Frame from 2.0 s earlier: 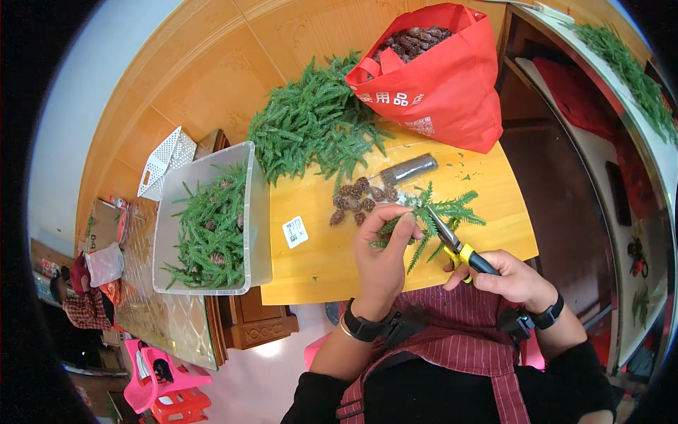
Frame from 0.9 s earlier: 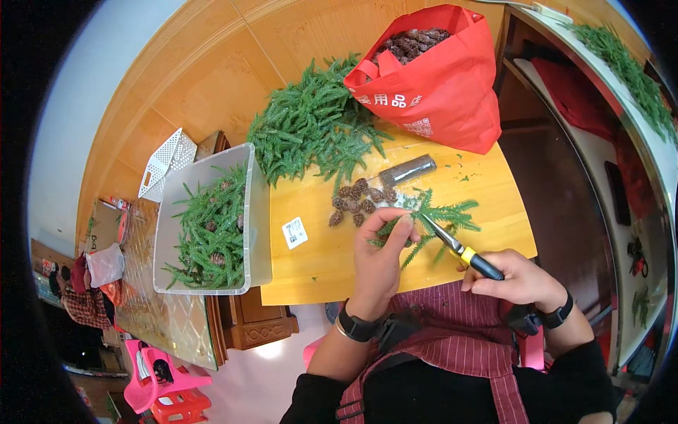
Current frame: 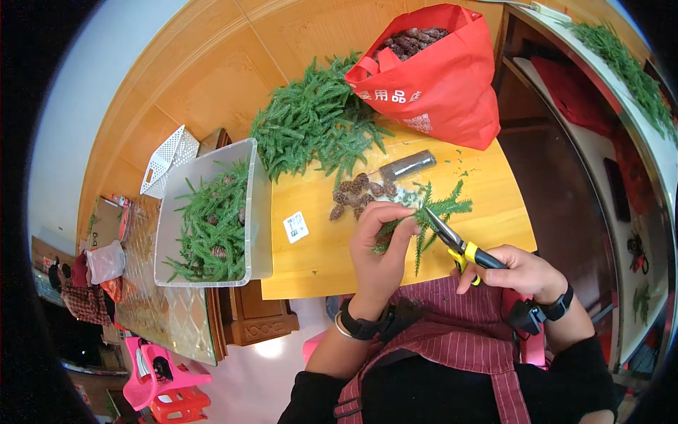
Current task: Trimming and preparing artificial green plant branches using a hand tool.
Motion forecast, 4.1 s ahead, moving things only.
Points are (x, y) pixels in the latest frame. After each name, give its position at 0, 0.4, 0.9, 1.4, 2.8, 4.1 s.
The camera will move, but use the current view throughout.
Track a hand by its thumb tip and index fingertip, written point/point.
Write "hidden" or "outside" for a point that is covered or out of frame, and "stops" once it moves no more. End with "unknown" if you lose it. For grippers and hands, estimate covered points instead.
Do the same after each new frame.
yellow and black needle-nose pliers: (462, 247) (464, 245) (466, 245) (484, 254) (479, 249) (481, 256)
green artificial pine sprig: (424, 217) (425, 218) (427, 220) (415, 215) (442, 234) (448, 242)
left hand: (409, 221)/(409, 215) (412, 224)/(411, 218) (415, 221)/(415, 216) (404, 218)/(405, 210) (430, 229)/(429, 224) (438, 236)/(436, 237)
right hand: (482, 277)/(463, 283) (484, 278)/(471, 284) (473, 282)/(475, 276) (498, 286)/(494, 279) (488, 288)/(472, 276) (494, 287)/(501, 290)

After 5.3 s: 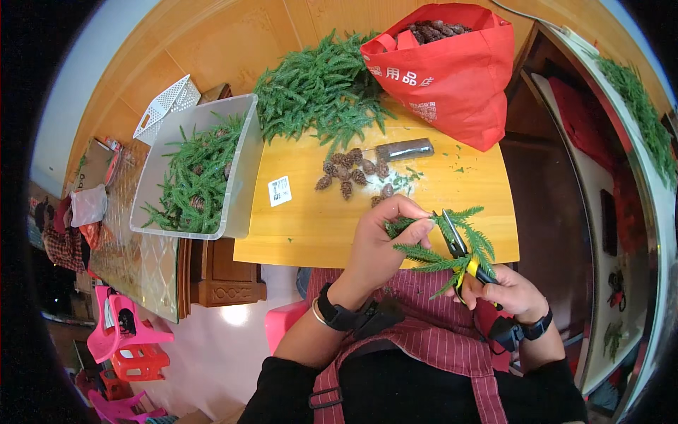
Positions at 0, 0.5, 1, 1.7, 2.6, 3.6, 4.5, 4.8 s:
yellow and black needle-nose pliers: (465, 259) (464, 259) (470, 267) (469, 204) (446, 199) (456, 236) (438, 235) (435, 236)
green artificial pine sprig: hidden (436, 233) (433, 236) (437, 251) (436, 287) (405, 215) (408, 239) (407, 240)
right hand: (485, 287)/(483, 298) (472, 294)/(467, 299) (471, 301)/(470, 294) (460, 252)/(467, 241) (452, 262)/(464, 250) (452, 280)/(460, 264) (442, 269)/(459, 253) (443, 263)/(459, 249)

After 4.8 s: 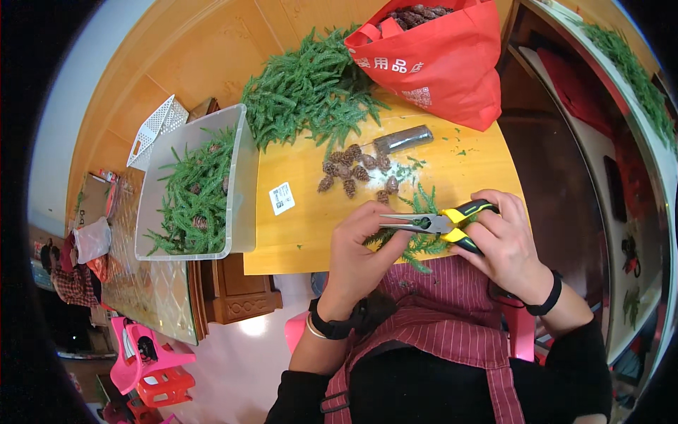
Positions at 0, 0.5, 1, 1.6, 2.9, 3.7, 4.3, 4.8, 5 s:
yellow and black needle-nose pliers: (448, 224) (448, 224) (444, 225) (428, 224) (459, 184) hidden hidden hidden (466, 188)
green artificial pine sprig: (420, 231) (427, 230) (423, 239) (401, 249) (384, 239) (364, 231) stops
small brown pine cone: (349, 187) (349, 187) (349, 187) (349, 187) (349, 187) (348, 191) (337, 195) stops
left hand: (401, 234)/(406, 223) (406, 235)/(409, 224) (405, 239)/(407, 230) (397, 231)/(398, 225) (380, 227)/(374, 216) (355, 192)/(347, 181) (335, 194)/(331, 176) stops
right hand: (460, 251)/(475, 235) (467, 247)/(474, 230) (459, 255)/(469, 233) (446, 254)/(459, 235) (455, 195)/(455, 185) (368, 138)/(368, 137) (356, 134)/(358, 134) (350, 124)/(344, 120) (377, 115)/(375, 111)

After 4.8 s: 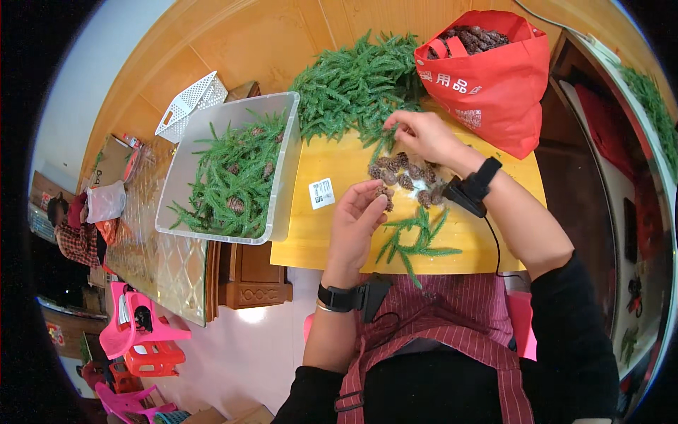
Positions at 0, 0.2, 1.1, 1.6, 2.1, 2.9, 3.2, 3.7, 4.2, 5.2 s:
small brown pine cone: (386, 200) (387, 201) (396, 201) (398, 201) (434, 203) (446, 222) (448, 222) (451, 222) (456, 223) (451, 230)
thin brown wire: hidden hidden (428, 151) (429, 149) (474, 197) (459, 222) (460, 226) (461, 223) (467, 219) (461, 221)
left hand: (381, 199)/(379, 182) (385, 201)/(383, 184) (394, 203)/(392, 186) (396, 202)/(394, 184) (435, 215)/(430, 185) (463, 246)/(438, 205) (468, 246)/(438, 206) (464, 246)/(439, 207) (443, 229)/(447, 209) (431, 230)/(446, 219)
right hand: (402, 132)/(396, 127) (428, 127)/(427, 123) (437, 149)/(438, 145) (436, 143)/(440, 139) (506, 176)/(509, 169) (475, 225)/(485, 218) (470, 232)/(483, 226) (464, 233)/(479, 227) (468, 230)/(481, 224) (469, 228)/(477, 222)

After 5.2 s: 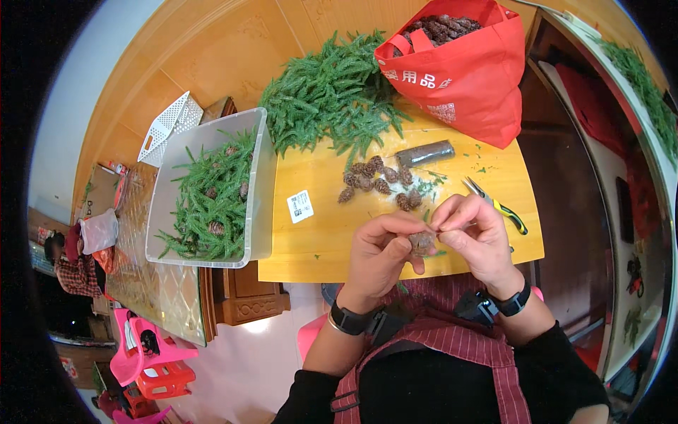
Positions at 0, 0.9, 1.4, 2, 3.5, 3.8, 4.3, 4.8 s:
small brown pine cone: (422, 243) (421, 277) (428, 278) (428, 268) (431, 265) (434, 267) (434, 265) (434, 257)
thin brown wire: (433, 230) (443, 259) (447, 275) (439, 267) (439, 260) (443, 264) (443, 256) (442, 247)
left hand: (402, 243)/(418, 229) (413, 264)/(431, 266) (422, 271)/(436, 263) (422, 264)/(434, 256) (423, 257)/(436, 249) (428, 262)/(437, 256) (430, 262)/(436, 258) (428, 255)/(429, 246)
right hand: (442, 237)/(451, 230) (455, 308)/(409, 232) (447, 307)/(414, 247) (438, 294)/(425, 238) (450, 272)/(434, 244) (444, 275)/(437, 253) (442, 273)/(452, 260) (445, 259)/(451, 250)

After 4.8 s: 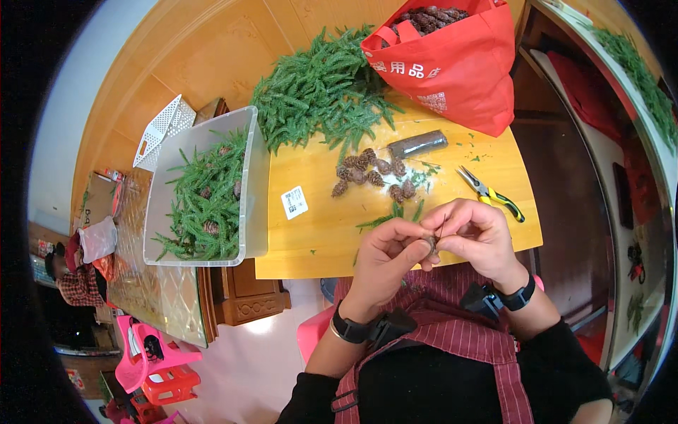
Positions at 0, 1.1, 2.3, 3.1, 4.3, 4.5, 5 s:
yellow and black needle-nose pliers: (486, 195) (482, 195) (485, 237) (482, 238) (474, 244) (490, 234) (487, 203)
small brown pine cone: (429, 246) (420, 233) (418, 241) (420, 236) (414, 219) (408, 216) (420, 222)
thin brown wire: (436, 235) (424, 221) (424, 224) (423, 219) (429, 204) (425, 203) (430, 207)
left hand: (423, 245)/(424, 235) (415, 236)/(410, 225) (411, 243)/(409, 227) (408, 236)/(412, 221) (418, 226)/(414, 217) (418, 226)/(404, 209) (426, 233)/(408, 214)
right hand: (440, 248)/(446, 238) (471, 224)/(479, 186) (500, 264)/(504, 250) (491, 256)/(510, 256) (485, 270)/(489, 266) (505, 259)/(496, 256) (497, 231)/(503, 217)

